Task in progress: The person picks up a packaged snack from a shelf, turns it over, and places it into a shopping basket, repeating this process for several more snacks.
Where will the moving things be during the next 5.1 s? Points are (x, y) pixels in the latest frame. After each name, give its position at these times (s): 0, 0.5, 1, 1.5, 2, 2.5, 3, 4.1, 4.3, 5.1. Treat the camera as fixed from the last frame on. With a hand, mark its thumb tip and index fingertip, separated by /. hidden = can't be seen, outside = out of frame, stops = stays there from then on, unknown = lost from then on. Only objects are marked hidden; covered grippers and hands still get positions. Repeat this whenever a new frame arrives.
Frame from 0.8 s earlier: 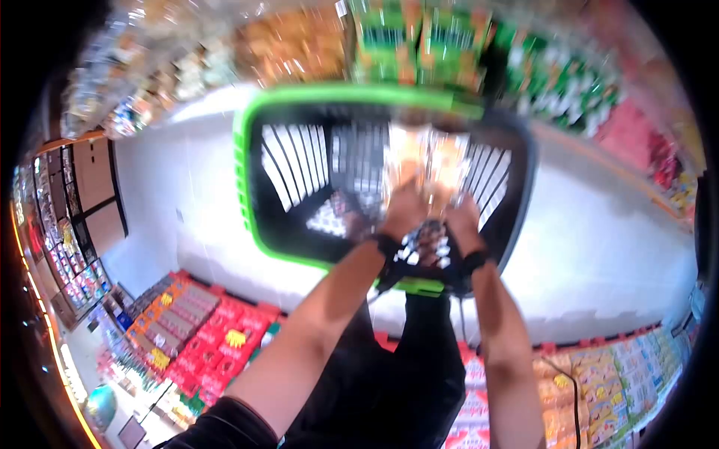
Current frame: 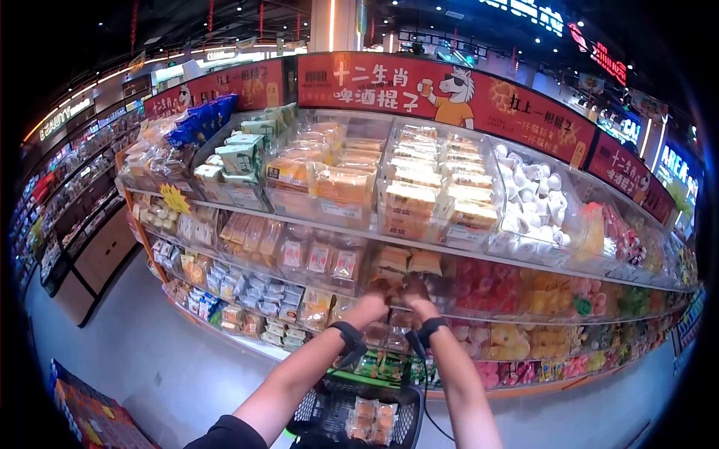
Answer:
clear-wrapped orange cake packet: (392, 286) (392, 287) (394, 323) (376, 414) (372, 434) (367, 432) (357, 429) stops
left hand: (385, 299)/(389, 287) (388, 299)/(388, 279) (396, 318)/(392, 312) (375, 393)/(376, 400) (383, 418)/(385, 417) (379, 414)/(372, 405) (346, 422)/(337, 418) (313, 420)/(312, 418) (309, 428)/(305, 427) (321, 396)/(318, 396)
right hand: (397, 287)/(403, 279) (384, 277)/(391, 273) (419, 309)/(412, 323) (399, 402)/(393, 403) (387, 419)/(392, 420) (387, 417)/(390, 417) (400, 413)/(398, 414) (464, 417)/(464, 421) (466, 418)/(468, 423) (452, 415)/(451, 420)

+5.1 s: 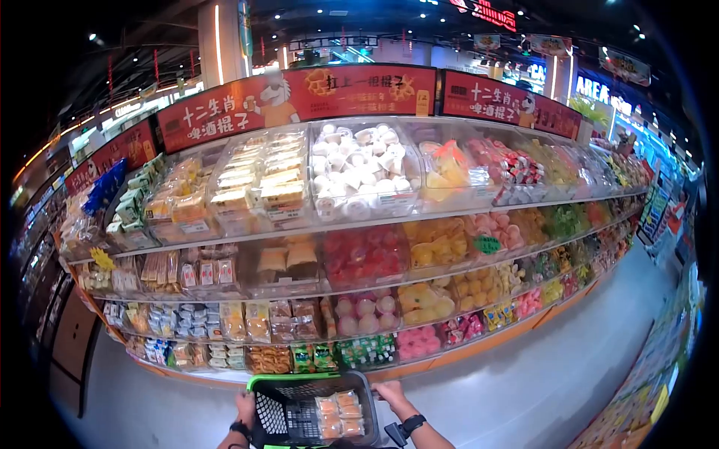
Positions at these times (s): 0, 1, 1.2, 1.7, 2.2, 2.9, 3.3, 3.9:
clear-wrapped orange cake packet: (272, 259) (272, 259) (272, 260) (272, 263) (274, 267) (302, 376) (325, 411) (328, 399)
left hand: (253, 394)/(250, 395) (274, 276)/(269, 255) (274, 270)/(269, 249) (275, 278)/(278, 258) (266, 273)/(266, 258) (295, 369)/(297, 368) (317, 408)/(313, 404) (324, 398)/(319, 391)
right hand: (373, 386)/(375, 391) (291, 290)/(294, 281) (286, 288)/(288, 279) (289, 308)/(292, 280) (280, 304)/(289, 277) (303, 377)/(314, 375) (329, 409)/(331, 409) (329, 407)/(334, 403)

